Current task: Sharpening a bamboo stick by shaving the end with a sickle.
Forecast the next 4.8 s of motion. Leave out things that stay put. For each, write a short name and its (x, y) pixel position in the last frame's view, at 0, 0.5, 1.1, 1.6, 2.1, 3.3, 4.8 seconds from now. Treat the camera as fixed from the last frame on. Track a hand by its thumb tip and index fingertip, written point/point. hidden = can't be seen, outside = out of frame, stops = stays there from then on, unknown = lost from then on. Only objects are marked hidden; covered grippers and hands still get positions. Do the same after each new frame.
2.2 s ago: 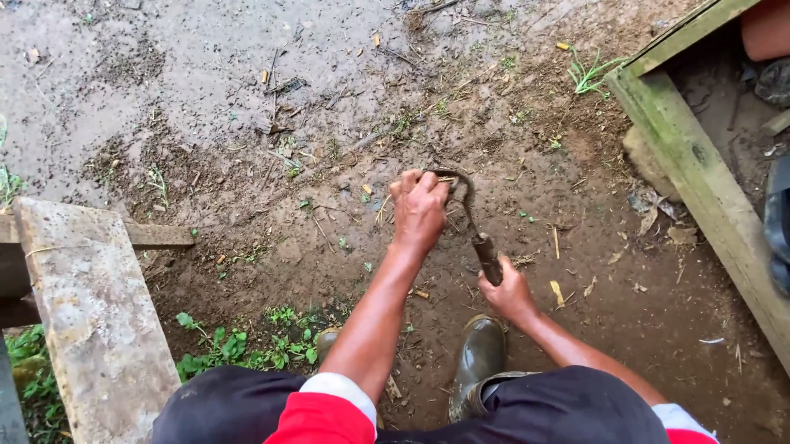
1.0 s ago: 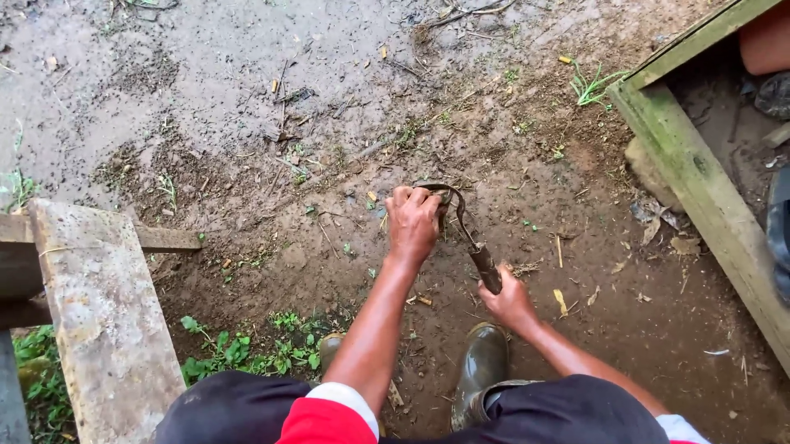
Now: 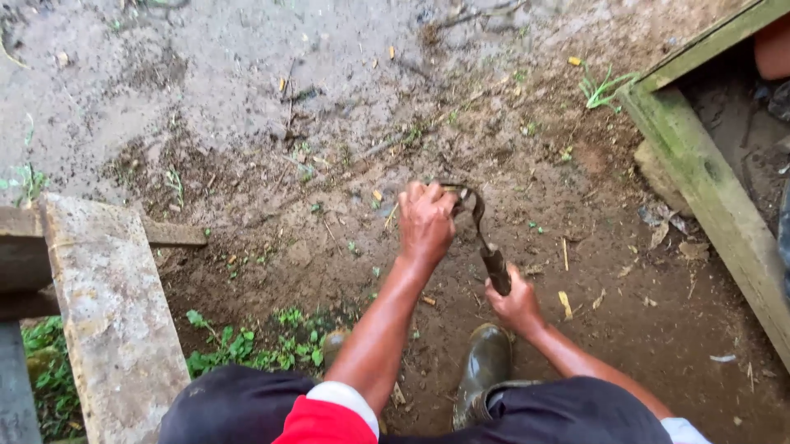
left hand: (441, 201)/(451, 203) (437, 207)/(448, 204) (442, 206)/(437, 204) (442, 203)/(435, 195) (449, 196)/(443, 196) (442, 200)/(445, 210) (443, 196)/(446, 201)

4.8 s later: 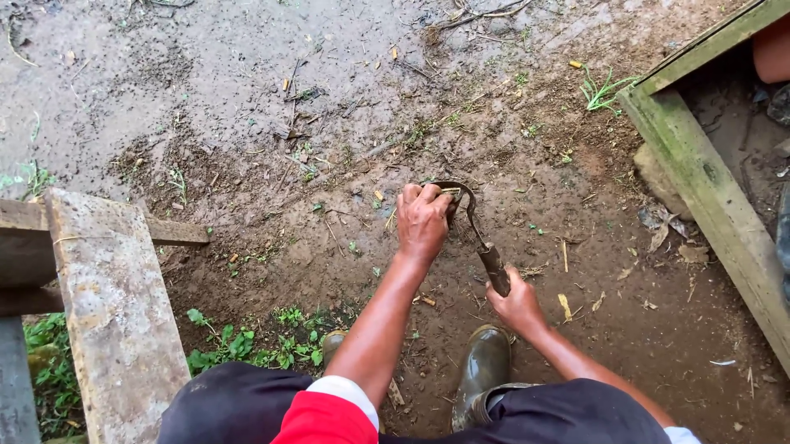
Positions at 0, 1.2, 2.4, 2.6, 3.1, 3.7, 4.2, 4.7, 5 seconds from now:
curved sickle with wooden handle: (481, 239) (490, 238) (488, 243) (493, 249) (492, 242) (492, 237) stops
short thick bamboo stick: (449, 203) (462, 196) (462, 204) (466, 207) (470, 199) (466, 193) (464, 196) stops
left hand: (445, 199)/(448, 204) (457, 205)/(458, 212) (455, 203)/(459, 207) (460, 201)/(464, 206) (459, 205)/(466, 207) (459, 201)/(464, 206) (448, 195)/(458, 200) stops
right hand: (485, 288)/(496, 286) (488, 287)/(500, 283) (490, 289)/(499, 285) (494, 281)/(504, 277) (494, 286)/(503, 280) (491, 289)/(497, 283) (513, 277)/(523, 273) (513, 275)/(521, 270) (503, 282)/(510, 276)

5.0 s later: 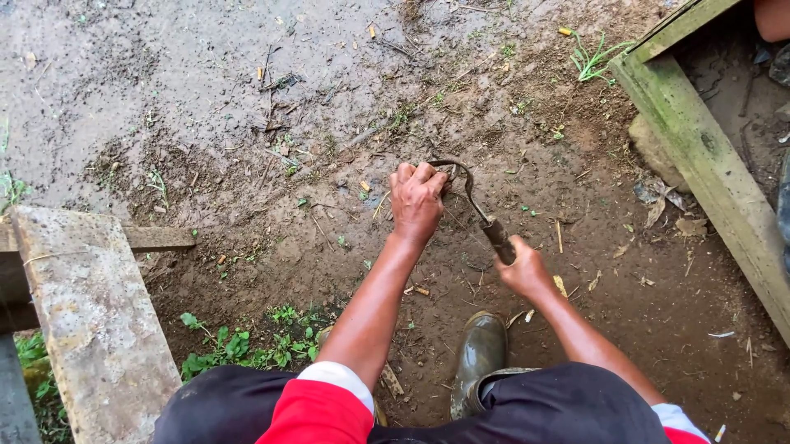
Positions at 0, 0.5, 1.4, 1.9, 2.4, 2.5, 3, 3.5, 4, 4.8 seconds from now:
curved sickle with wooden handle: (483, 215) (484, 213) (478, 217) (472, 213) (473, 215) (465, 221) (465, 227) (463, 230) (485, 215) (460, 229)
short thick bamboo stick: (447, 181) (444, 183) (425, 185) (402, 192) (398, 193) (402, 194) (413, 204) (419, 206) (425, 209) (426, 207)
left hand: (438, 179)/(441, 186) (444, 182)/(439, 183) (427, 186)/(430, 193) (426, 189)/(421, 195) (425, 191)/(421, 195) (421, 189)/(419, 194) (422, 193)/(418, 195) (424, 195)/(419, 198) (421, 193)/(416, 196) (431, 197)/(422, 193)
right hand: (496, 266)/(503, 259) (500, 261)/(507, 254) (504, 263)/(509, 257) (502, 258)/(508, 250) (500, 261)/(504, 254) (487, 277)/(491, 267) (491, 276)/(495, 267) (491, 281)/(492, 271) (504, 267)/(507, 261) (469, 277)/(479, 275)

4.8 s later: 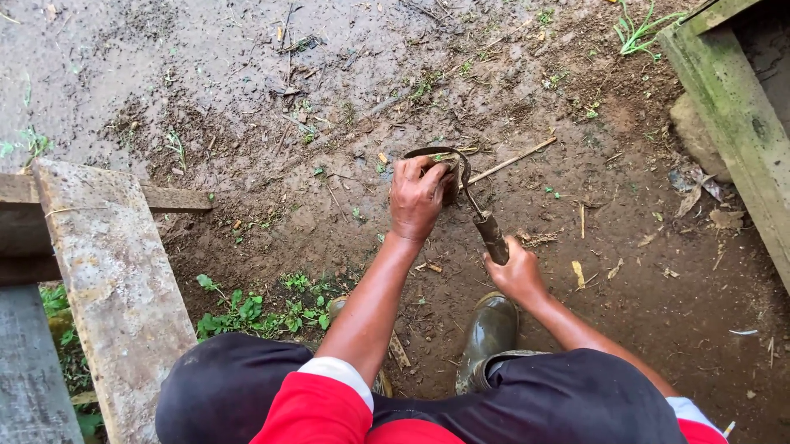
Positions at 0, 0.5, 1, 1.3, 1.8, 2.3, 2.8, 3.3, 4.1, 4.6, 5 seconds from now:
curved sickle with wooden handle: (478, 211) (481, 214) (479, 215) (480, 215) (473, 219) (473, 221) (470, 225) (471, 212) (475, 205) (478, 218) (479, 225)
short thick bamboo stick: (448, 184) (449, 187) (448, 190) (425, 202) stops
left hand: (451, 175)/(442, 170) (449, 174)/(442, 172) (450, 174)/(444, 171) (453, 194)/(444, 191) (485, 227)/(476, 221) (483, 233)/(473, 225) (480, 229)/(471, 224) (482, 227)/(472, 225) (454, 200)/(436, 181) (461, 183)/(438, 152) (544, 123)/(521, 41)
right hand: (484, 260)/(494, 259) (485, 263)/(495, 261) (484, 265)/(493, 262) (481, 264)/(490, 261) (501, 249)/(508, 231) (396, 142)/(411, 70) (406, 143)/(420, 87) (422, 137)/(428, 92) (470, 258)/(480, 248) (471, 267)/(481, 259) (476, 267)/(486, 264)

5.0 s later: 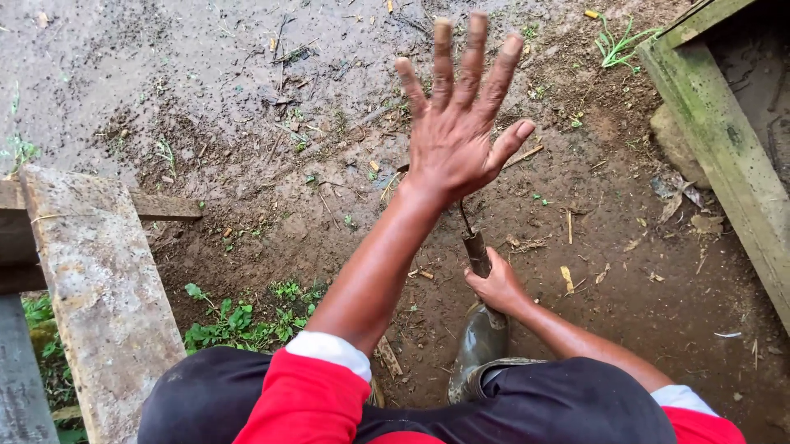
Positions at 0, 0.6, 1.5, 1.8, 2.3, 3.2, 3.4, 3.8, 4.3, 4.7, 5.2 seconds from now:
short thick bamboo stick: (412, 193) (412, 193) (412, 193) (445, 187) (443, 206) (461, 212) (466, 212) (457, 213) (463, 203) (465, 208) (464, 219)
left hand: (529, 126)/(506, 48) (533, 137)/(517, 75) (446, 162)/(438, 157) (440, 184)/(437, 181) (439, 185)/(438, 186) (440, 188)/(440, 189) (446, 192)/(441, 188) (439, 186)/(440, 188) (435, 181)/(442, 187) (437, 183)/(439, 187) (434, 185)/(433, 190)
right hand: (466, 271)/(476, 268) (472, 271)/(478, 265) (476, 276)/(478, 271) (478, 274)/(480, 265) (479, 279)/(483, 271) (473, 285)/(480, 268) (473, 286)/(480, 268) (475, 278)/(482, 266) (473, 271)/(481, 264) (476, 273)/(481, 266) (472, 277)/(481, 273)

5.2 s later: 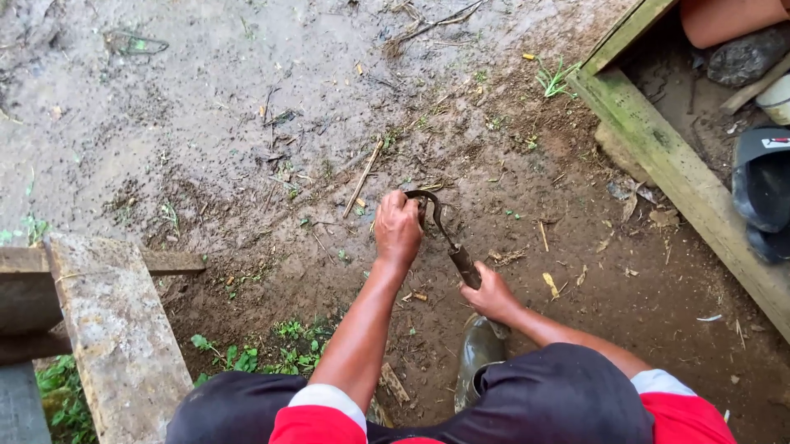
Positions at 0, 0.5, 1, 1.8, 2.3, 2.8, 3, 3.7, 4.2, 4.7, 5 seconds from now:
curved sickle with wooden handle: (451, 243) (454, 249) (458, 249) (392, 219) (154, 251) outside outside outside outside outside outside
short thick bamboo stick: (421, 213) (415, 214) (418, 214) (317, 204) outside hidden hidden hidden hidden hidden hidden
left hand: (411, 210)/(411, 214) (409, 204)/(410, 214) (413, 208)/(413, 218) (312, 201)/(321, 213) outside unknown
right hand: (460, 291)/(468, 286) (460, 288)/(468, 283) (460, 284)/(468, 281) (418, 264)/(425, 259) (203, 332)/(218, 315) outside outside outside outside outside outside

